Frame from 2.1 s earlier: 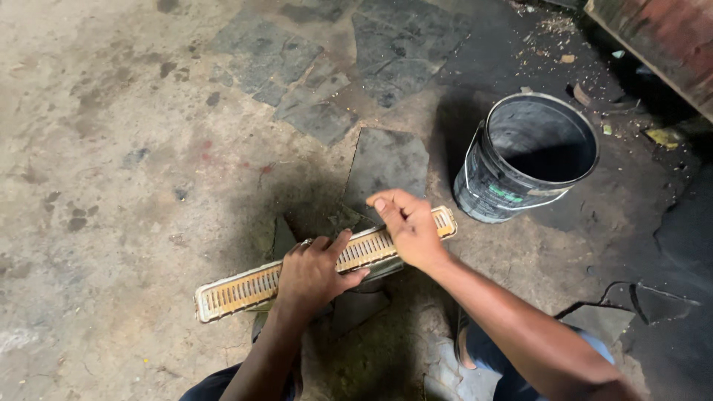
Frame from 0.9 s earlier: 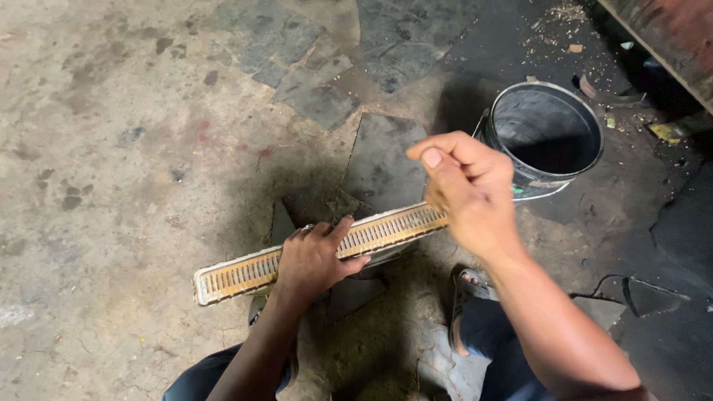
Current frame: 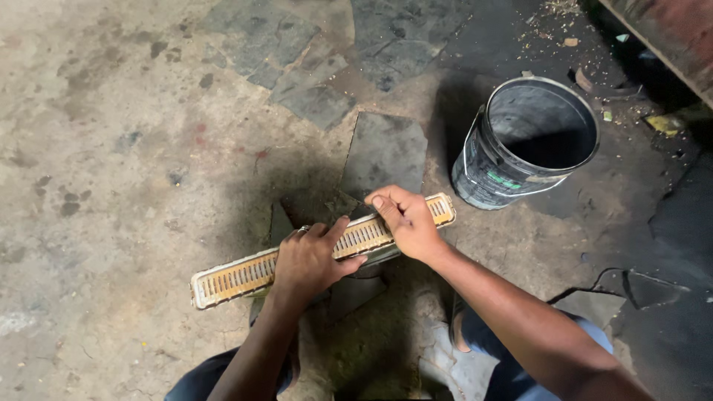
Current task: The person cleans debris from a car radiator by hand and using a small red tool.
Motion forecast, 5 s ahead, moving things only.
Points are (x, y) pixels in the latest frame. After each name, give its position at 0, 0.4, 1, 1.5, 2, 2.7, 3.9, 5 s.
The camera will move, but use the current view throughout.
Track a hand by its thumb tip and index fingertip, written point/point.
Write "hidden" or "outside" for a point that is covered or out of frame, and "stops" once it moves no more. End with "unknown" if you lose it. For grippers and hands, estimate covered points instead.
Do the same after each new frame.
thin metal rod with small red handle: hidden hidden hidden hidden hidden (480, 212) (474, 217) (465, 211)
right hand: (375, 200)/(368, 202) (406, 166)/(395, 172) (371, 202)/(366, 203) (406, 162)/(393, 169) (377, 194)/(372, 199) (586, 145)/(551, 142) (582, 151)/(545, 144) (554, 140)/(522, 138)

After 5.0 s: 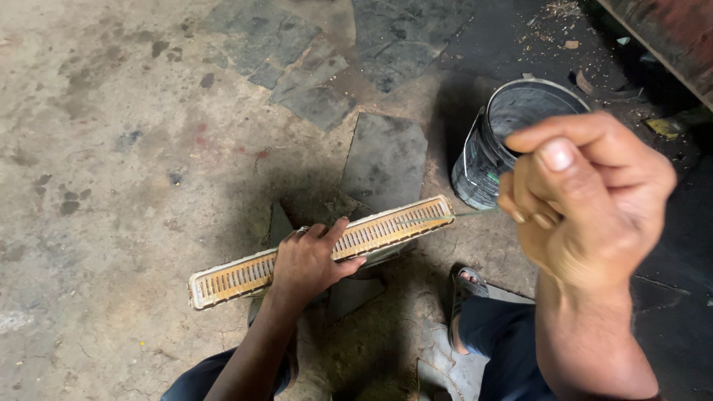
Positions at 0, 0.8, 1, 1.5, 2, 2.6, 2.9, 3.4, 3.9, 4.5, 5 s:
thin metal rod with small red handle: (466, 214) (418, 205) hidden hidden hidden hidden hidden hidden hidden hidden (455, 210)
right hand: (556, 143)/(524, 141) (423, 134)/(411, 140) (376, 166)/(370, 169) (371, 190)/(366, 191) (412, 154)/(400, 161) (395, 176)/(385, 179) (385, 182)/(376, 187) (370, 179)/(364, 181) (383, 185)/(377, 189) (374, 176)/(367, 175) (543, 127)/(510, 133)

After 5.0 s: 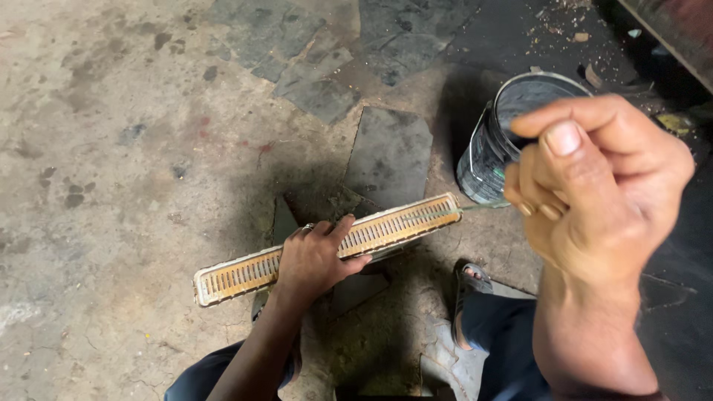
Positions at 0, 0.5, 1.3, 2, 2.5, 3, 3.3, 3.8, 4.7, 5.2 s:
thin metal rod with small red handle: (470, 208) (459, 213) (490, 217) (471, 220) (471, 220) (479, 207) (468, 209) (435, 180) hidden hidden
left hand: (367, 261)/(350, 217) (367, 263)/(350, 219) (371, 263)/(352, 220) (368, 265)/(351, 220) (368, 265)/(351, 220) (368, 265)/(350, 221) (368, 264)/(350, 219) (367, 263)/(349, 218) (381, 245)/(347, 207) (386, 253)/(355, 214)
right hand: (567, 123)/(530, 128) (573, 149)/(535, 143) (669, 186)/(611, 180) (621, 155)/(584, 148) (623, 154)/(583, 149) (628, 112)/(581, 127) (598, 134)/(558, 138) (403, 163)/(393, 160) (369, 178)/(358, 187) (410, 140)/(394, 155)

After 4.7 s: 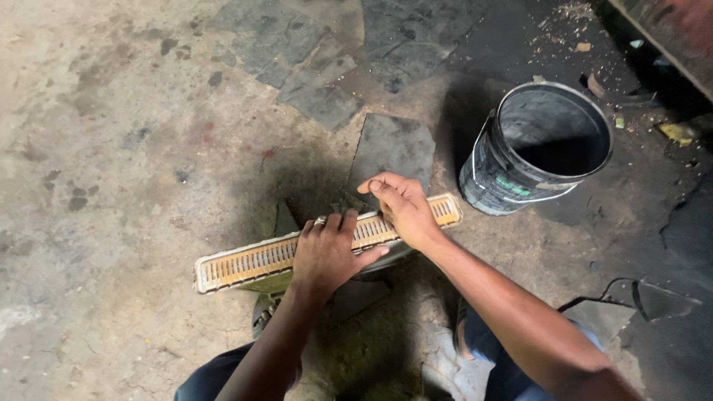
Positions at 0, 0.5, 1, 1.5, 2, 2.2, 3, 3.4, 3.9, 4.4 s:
left hand: (385, 251)/(350, 213) (390, 260)/(359, 220) (389, 260)/(359, 220) (390, 261)/(360, 222) (391, 262)/(360, 221) stops
right hand: (373, 184)/(362, 193) (415, 147)/(399, 162) (385, 185)/(374, 194) (385, 166)/(377, 175) (392, 175)/(381, 183) (434, 154)/(418, 169) (415, 160)/(399, 169) (380, 180)/(371, 186) (412, 163)/(399, 171) (392, 185)/(382, 193)

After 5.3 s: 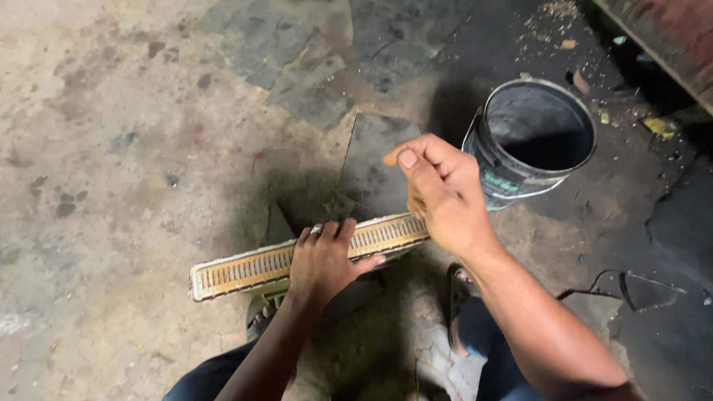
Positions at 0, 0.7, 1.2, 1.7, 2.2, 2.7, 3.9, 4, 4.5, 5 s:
right hand: (406, 157)/(392, 166) (368, 192)/(360, 195) (366, 182)/(357, 185) (402, 140)/(389, 148) (358, 188)/(351, 190) (385, 161)/(372, 164) (377, 167)/(367, 173) (370, 173)/(361, 179) (372, 168)/(363, 171) (649, 128)/(590, 137)

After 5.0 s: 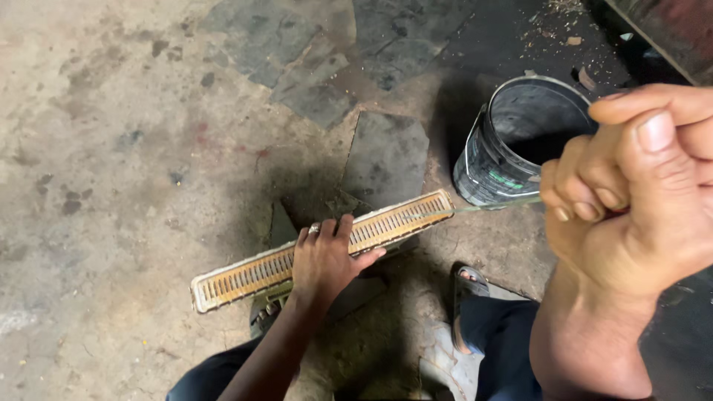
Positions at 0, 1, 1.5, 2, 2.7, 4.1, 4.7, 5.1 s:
thin metal rod with small red handle: (485, 208) (465, 212) hidden hidden hidden hidden hidden hidden
right hand: (668, 122)/(606, 131) (596, 130)/(555, 132) (415, 156)/(397, 156) (375, 178)/(367, 181) (394, 157)/(383, 161) (373, 199)/(366, 199) (381, 170)/(370, 171) (372, 194)/(364, 194)

